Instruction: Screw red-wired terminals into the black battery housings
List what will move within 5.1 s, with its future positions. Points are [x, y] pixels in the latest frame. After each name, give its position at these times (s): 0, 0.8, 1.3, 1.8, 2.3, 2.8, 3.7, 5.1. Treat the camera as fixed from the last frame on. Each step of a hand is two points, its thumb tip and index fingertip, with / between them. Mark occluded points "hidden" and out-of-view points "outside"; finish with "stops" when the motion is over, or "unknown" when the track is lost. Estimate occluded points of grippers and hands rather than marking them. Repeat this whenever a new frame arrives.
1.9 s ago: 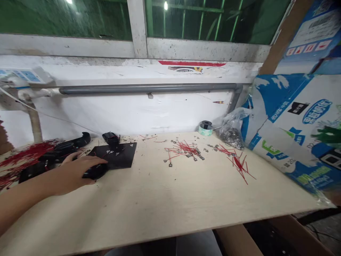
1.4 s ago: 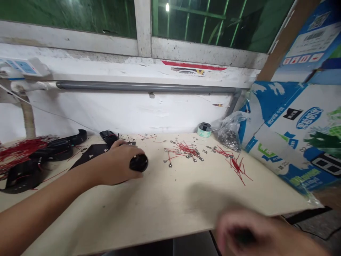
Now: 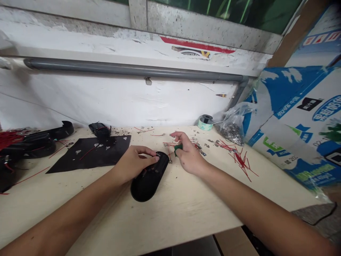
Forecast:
small green-handled tool: [178, 149] [176, 157] [179, 153] [181, 149] [174, 146] [168, 150] [168, 146] [162, 151]
right hand: [179, 150]/[172, 136] [177, 148]/[168, 148] [174, 149]/[165, 147] [179, 152]/[178, 149] [170, 148]/[171, 146] [163, 152]/[165, 153] [162, 146]/[166, 151] [158, 152]/[166, 160]

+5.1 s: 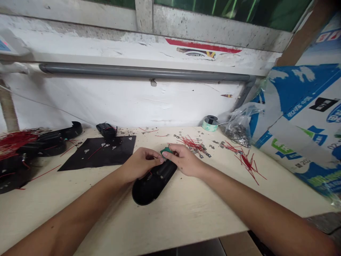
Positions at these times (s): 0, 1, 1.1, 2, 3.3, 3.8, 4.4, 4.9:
black battery housing: [153, 182] [154, 182] [154, 182] [163, 175] [168, 168] [170, 172] stops
left hand: [168, 159]/[164, 164] [169, 161]/[165, 165] [169, 161]/[165, 165] [157, 149]/[162, 143] [164, 158]/[168, 159] [168, 161]/[170, 166] [167, 164]/[172, 168] [166, 161]/[170, 166]
right hand: [163, 152]/[170, 160] [165, 155]/[173, 161] [165, 153]/[173, 161] [169, 149]/[168, 157] [172, 143]/[175, 153] [171, 146]/[173, 155] [170, 148]/[171, 157] [170, 147]/[170, 155]

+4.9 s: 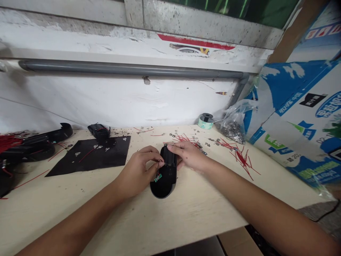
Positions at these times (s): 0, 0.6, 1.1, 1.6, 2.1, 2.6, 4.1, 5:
black battery housing: [165, 172] [165, 169] [169, 158] [166, 159] [166, 159] [167, 159] [167, 158] [167, 156]
left hand: [161, 162]/[165, 166] [161, 162]/[164, 152] [160, 162]/[163, 157] [160, 158]/[160, 159] [161, 157]/[161, 160] [162, 158]/[161, 161] [161, 158]/[162, 158] [160, 158]/[162, 155]
right hand: [166, 146]/[166, 155] [168, 143]/[168, 153] [175, 137]/[176, 146] [173, 137]/[175, 147] [172, 137]/[174, 148] [172, 137]/[175, 148] [172, 136]/[175, 147] [173, 135]/[177, 146]

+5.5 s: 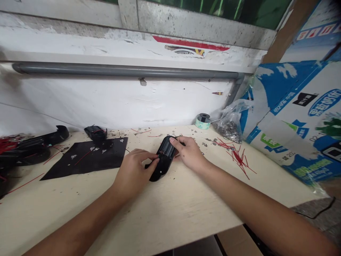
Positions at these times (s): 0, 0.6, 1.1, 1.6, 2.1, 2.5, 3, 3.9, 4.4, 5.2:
black battery housing: [163, 159] [164, 158] [163, 158] [165, 156] [161, 172] [161, 174] [163, 175] [164, 170] [167, 169] [161, 160]
left hand: [158, 160]/[160, 158] [155, 160]/[158, 162] [155, 160]/[159, 160] [157, 162]/[162, 164] [155, 158]/[164, 155] [157, 163]/[165, 166] [156, 166]/[164, 170] [156, 161]/[161, 151] [164, 165]/[169, 157] [159, 156]/[161, 149]
right hand: [168, 137]/[172, 148] [169, 138]/[171, 148] [168, 137]/[173, 148] [170, 137]/[173, 147] [163, 145]/[163, 153] [162, 147]/[163, 156] [161, 149]/[163, 158] [164, 145]/[161, 150] [165, 143]/[163, 147] [159, 155]/[161, 151]

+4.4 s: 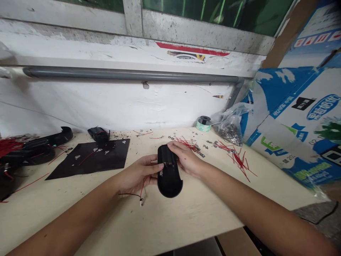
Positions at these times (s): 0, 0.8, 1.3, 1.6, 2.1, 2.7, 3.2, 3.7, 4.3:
black battery housing: [169, 171] [163, 162] [163, 163] [162, 164] [161, 162] [163, 160] [164, 158] [165, 160] [166, 157]
small green-handled tool: hidden [166, 160] [165, 161] [165, 163] [172, 150] hidden hidden hidden hidden
left hand: [166, 166]/[171, 159] [161, 158]/[163, 151] [162, 157]/[164, 151] [161, 158]/[163, 152] [160, 158]/[162, 152] [157, 152]/[154, 143] [159, 159]/[162, 154] [161, 163]/[165, 160] [163, 164]/[169, 168]
right hand: [166, 145]/[165, 149] [161, 157]/[163, 153] [161, 159]/[164, 155] [160, 160]/[164, 157] [167, 149]/[166, 145] [164, 149]/[166, 155] [164, 147]/[170, 155] [165, 148]/[170, 155] [167, 146]/[173, 153]

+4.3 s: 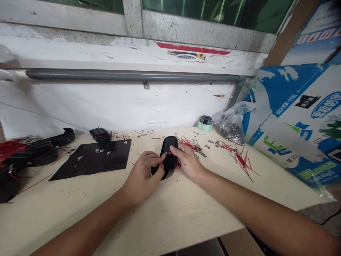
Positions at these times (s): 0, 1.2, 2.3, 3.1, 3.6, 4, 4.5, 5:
black battery housing: [168, 157] [168, 160] [150, 152] [155, 162] [158, 165] [161, 166] stops
small green-handled tool: hidden hidden hidden [184, 146] [181, 150] [181, 152] [174, 157] [174, 151]
red wire with metal terminal: hidden hidden [167, 155] [174, 154] [174, 154] [169, 145] [159, 150] [159, 154]
left hand: [165, 165]/[171, 168] [157, 150]/[158, 144] [149, 144]/[144, 141] [155, 153]/[155, 156] [156, 156]/[150, 168] [157, 155]/[155, 148] [155, 151]/[158, 150] [158, 155]/[158, 162]
right hand: [169, 146]/[175, 154] [169, 146]/[168, 151] [175, 153]/[172, 156] [179, 140]/[178, 141] [173, 145]/[172, 147] [170, 146]/[169, 148] [164, 154]/[163, 151] [168, 150]/[164, 147]

